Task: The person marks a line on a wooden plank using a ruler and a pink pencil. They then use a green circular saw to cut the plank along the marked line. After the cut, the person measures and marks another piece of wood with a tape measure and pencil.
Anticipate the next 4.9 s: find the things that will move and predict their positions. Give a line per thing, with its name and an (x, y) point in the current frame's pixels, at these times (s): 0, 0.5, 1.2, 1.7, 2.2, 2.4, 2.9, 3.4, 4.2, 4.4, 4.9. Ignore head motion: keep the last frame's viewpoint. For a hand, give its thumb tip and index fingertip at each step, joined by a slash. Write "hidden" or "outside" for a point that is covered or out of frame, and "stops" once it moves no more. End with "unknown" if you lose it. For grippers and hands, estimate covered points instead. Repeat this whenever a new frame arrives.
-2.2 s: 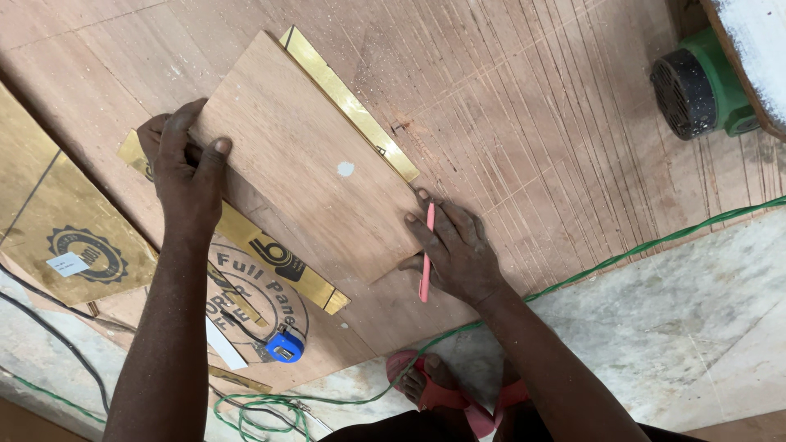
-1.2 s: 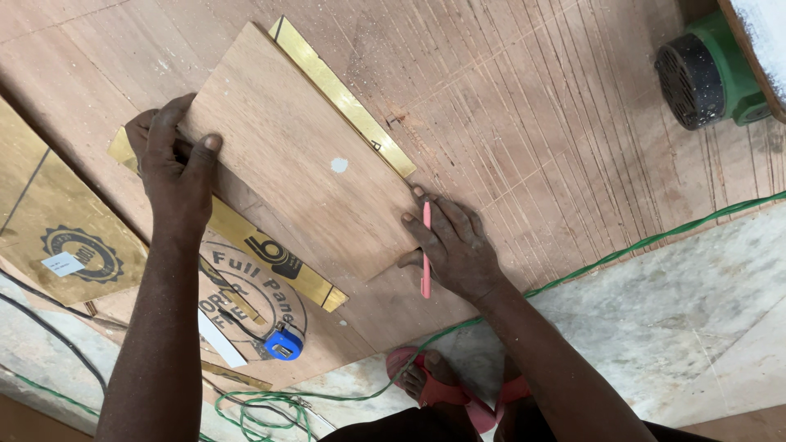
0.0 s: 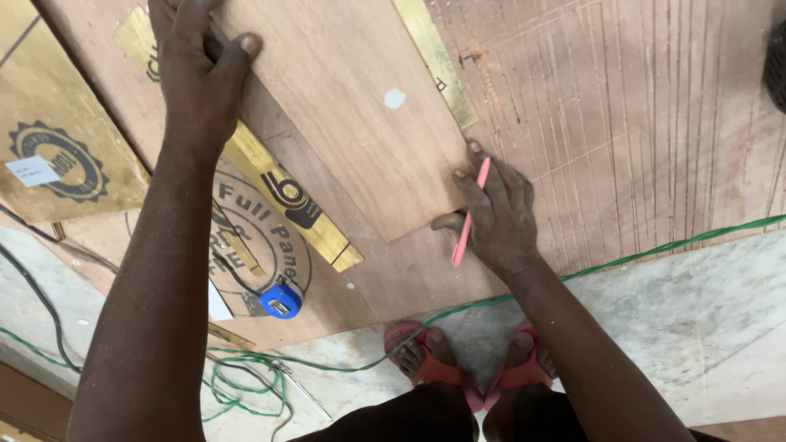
small rectangular plywood plank: (348, 86) (349, 85) (354, 82) (354, 79) (354, 78) (354, 78) (357, 78) (357, 81) (361, 77) stops
pink pencil: (472, 211) (471, 213) (469, 211) (469, 209) (468, 209) (469, 210) (471, 209) (471, 209) (588, 140) outside outside
left hand: (250, 45)/(230, 0) (246, 54)/(234, 7) (258, 46)/(242, 0) (257, 41)/outside (258, 38)/outside (257, 38)/outside (264, 38)/outside (355, 91)/outside (451, 110)/outside (447, 113)/outside (426, 75)/outside
right hand: (434, 222)/(459, 174) (434, 225)/(457, 172) (435, 222)/(455, 172) (435, 220)/(453, 172) (435, 221)/(453, 172) (434, 221)/(452, 173) (436, 220)/(455, 172) (440, 218)/(456, 171) (531, 76)/(529, 57) outside outside

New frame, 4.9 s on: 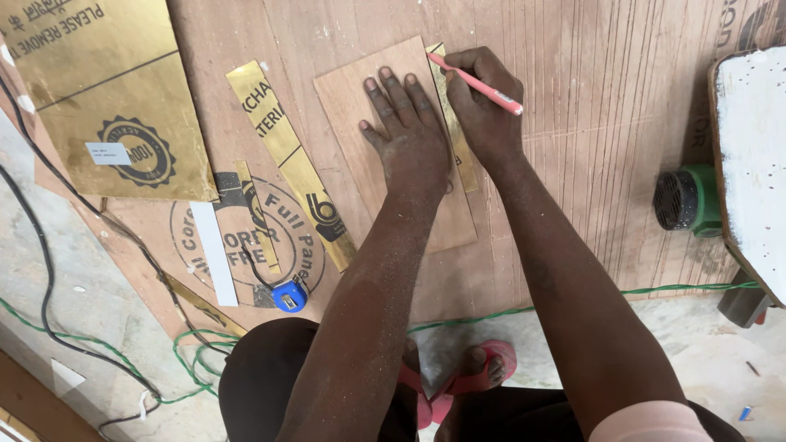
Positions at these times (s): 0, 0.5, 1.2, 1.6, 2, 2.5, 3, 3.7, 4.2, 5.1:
pink pencil: (476, 85) (479, 78) (502, 152) (486, 77) (499, 110) (505, 151) (527, 159) (527, 225) (518, 174) (504, 60)
left hand: (438, 162)/(407, 79) (442, 173)/(406, 82) (454, 179)/(407, 79) (448, 181)/(411, 79) (449, 176)/(410, 76) (451, 176)/(412, 79) (457, 181)/(414, 77) stops
right hand: (453, 73)/(451, 64) (452, 69)/(450, 65) (477, 143)/(477, 149) (465, 72)/(457, 65) (471, 104)/(463, 104) (474, 136)/(474, 142) (496, 158)/(488, 161) (502, 214)/(499, 208) (490, 187)/(494, 190) (462, 59)/(466, 66)

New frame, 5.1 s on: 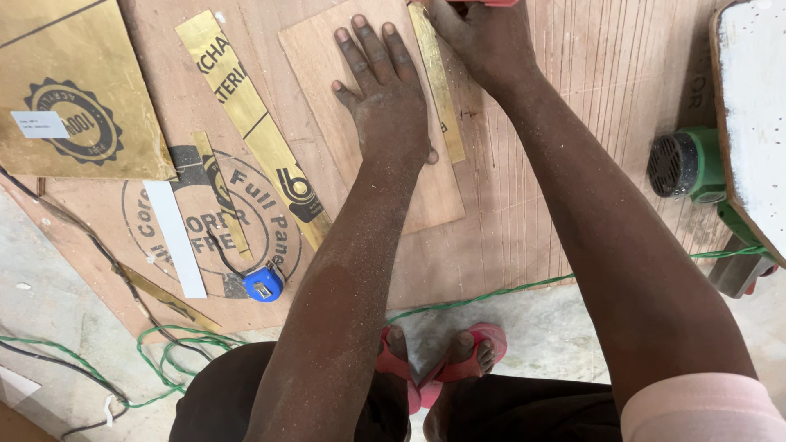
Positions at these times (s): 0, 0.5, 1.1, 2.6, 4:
small rectangular plywood plank: (372, 114) (369, 110) (373, 126) (364, 131) (342, 129)
pink pencil: (481, 2) (494, 147) (520, 162) (457, 228) (441, 232)
left hand: (437, 149)/(382, 28) (436, 147)/(378, 26) (441, 157)/(382, 34) (351, 192)/(313, 175) (337, 192)/(307, 179)
right hand: (433, 2)/(438, 11) (461, 133)/(454, 127) (506, 157)/(509, 131) (418, 235)/(453, 196) (412, 245)/(431, 202)

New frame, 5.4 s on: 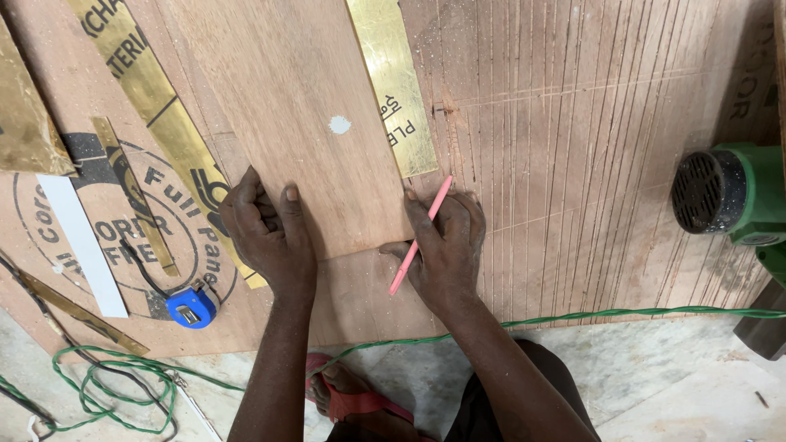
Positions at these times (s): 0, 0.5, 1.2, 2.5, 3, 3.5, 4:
small rectangular plywood plank: (296, 106) (295, 114) (292, 111) (294, 109) (295, 108) (288, 99) (294, 87)
pink pencil: (420, 235) (421, 239) (420, 236) (418, 236) (417, 230) (418, 229) (413, 259)
left hand: (291, 187)/(254, 172) (243, 104)/(181, 62) (222, 1)/outside (250, 15)/outside (343, 147)/outside (377, 171)/outside (388, 160)/outside
right hand: (382, 252)/(408, 200) (385, 252)/(408, 201) (384, 249)/(407, 199) (383, 251)/(405, 199) (381, 247)/(403, 196) (382, 246)/(404, 195) (405, 257)/(408, 217)

